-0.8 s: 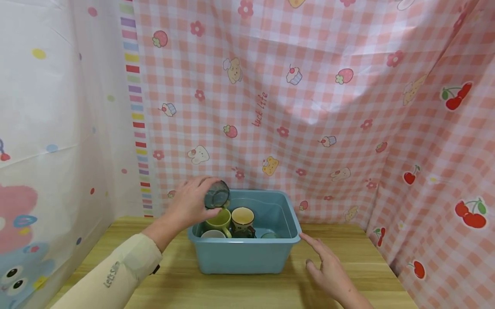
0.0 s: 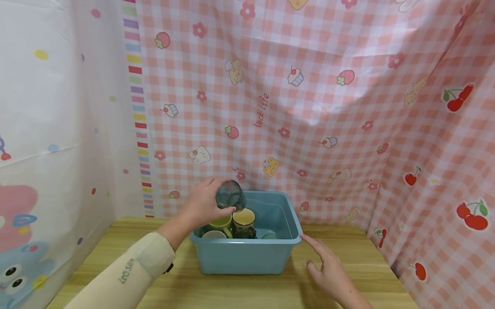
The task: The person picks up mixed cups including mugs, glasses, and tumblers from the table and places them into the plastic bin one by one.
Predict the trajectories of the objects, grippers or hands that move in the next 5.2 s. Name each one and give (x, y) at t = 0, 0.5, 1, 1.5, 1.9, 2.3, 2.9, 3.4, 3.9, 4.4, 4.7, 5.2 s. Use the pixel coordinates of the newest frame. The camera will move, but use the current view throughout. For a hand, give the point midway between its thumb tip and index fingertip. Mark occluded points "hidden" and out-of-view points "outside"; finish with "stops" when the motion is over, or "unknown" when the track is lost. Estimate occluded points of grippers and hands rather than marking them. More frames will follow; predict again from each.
dark blue-gray glass tumbler: (230, 197) (239, 197) (247, 197) (254, 199) (261, 201) (267, 203) (271, 206) (272, 207) (272, 213) (271, 216) stops
left hand: (233, 192) (240, 193) (249, 193) (255, 196) (261, 197) (267, 199) (271, 200) (272, 204) (273, 208) (271, 211) stops

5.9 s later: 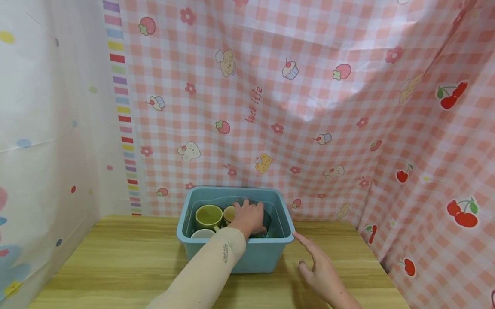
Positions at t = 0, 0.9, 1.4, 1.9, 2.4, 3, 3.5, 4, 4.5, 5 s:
left hand: (262, 214) (260, 215) (261, 213) (258, 209) (253, 207) (250, 206) (234, 203) (223, 205) (198, 208) unknown

